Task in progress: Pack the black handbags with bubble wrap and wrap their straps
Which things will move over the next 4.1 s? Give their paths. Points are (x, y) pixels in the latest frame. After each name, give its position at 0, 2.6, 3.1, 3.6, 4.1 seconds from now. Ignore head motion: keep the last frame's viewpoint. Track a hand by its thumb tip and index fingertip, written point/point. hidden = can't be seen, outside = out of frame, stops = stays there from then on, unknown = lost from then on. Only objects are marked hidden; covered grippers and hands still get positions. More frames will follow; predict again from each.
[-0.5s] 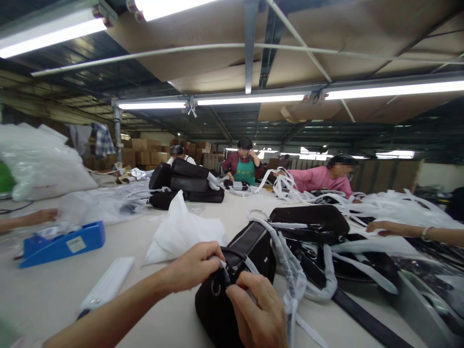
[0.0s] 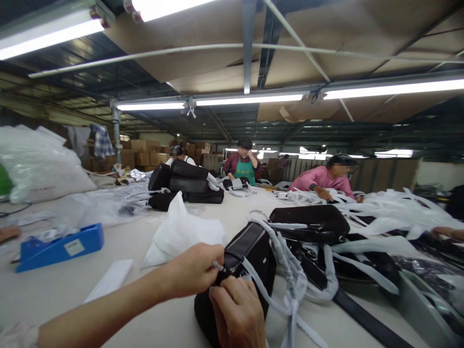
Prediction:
black handbag: (238, 280) (244, 264) (243, 262) (245, 264) (243, 267)
white-wrapped shoulder strap: (293, 276) hidden hidden (273, 241) (279, 251)
right hand: (219, 297)/(211, 307) (209, 253)/(194, 246) (205, 265)/(189, 253) (206, 269)/(195, 247) (209, 262)/(211, 246)

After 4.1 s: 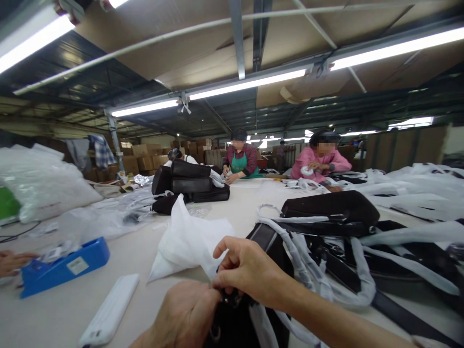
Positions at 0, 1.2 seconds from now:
black handbag: (257, 290) (246, 295)
white-wrapped shoulder strap: (304, 266) (310, 287)
left hand: (212, 305)/(220, 309) (204, 305)/(207, 304)

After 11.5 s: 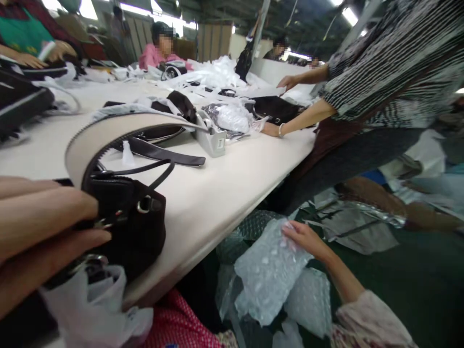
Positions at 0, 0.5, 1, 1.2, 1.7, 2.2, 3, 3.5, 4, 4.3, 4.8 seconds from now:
clear bubble wrap sheet: (268, 271) (242, 342) (230, 270) (243, 272) (257, 276) (395, 345) (332, 331) (446, 269) hidden hidden hidden
right hand: (282, 230)/(286, 234) (226, 226)/(222, 205) (283, 295)/(274, 271) (320, 271)/(320, 265) (278, 251)/(261, 205) outside (424, 276)/(351, 216) unknown

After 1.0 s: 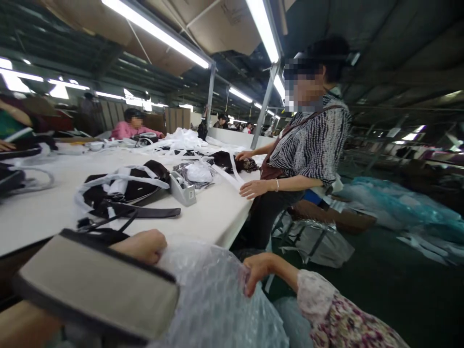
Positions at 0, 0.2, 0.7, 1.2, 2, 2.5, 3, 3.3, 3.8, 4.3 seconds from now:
clear bubble wrap sheet: (214, 300) (222, 293) (228, 285) (266, 271) (254, 283) (308, 244) (277, 220) (142, 239) outside (141, 177)
right hand: (251, 301)/(246, 289) (273, 275)/(276, 274) (236, 261)/(226, 235) (280, 238)/(289, 240) (278, 243)/(263, 227) unknown

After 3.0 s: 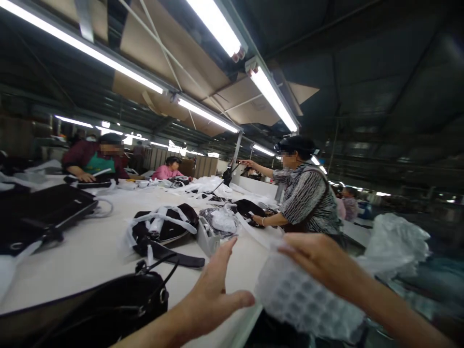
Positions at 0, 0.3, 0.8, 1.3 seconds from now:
clear bubble wrap sheet: (319, 295) (205, 283) (114, 272) (212, 232)
left hand: (245, 306)/(235, 247) (195, 256)/(192, 259) (80, 180)/(81, 184) (163, 215)/(177, 219)
right hand: (285, 240)/(296, 257) (222, 287)/(221, 264) unknown

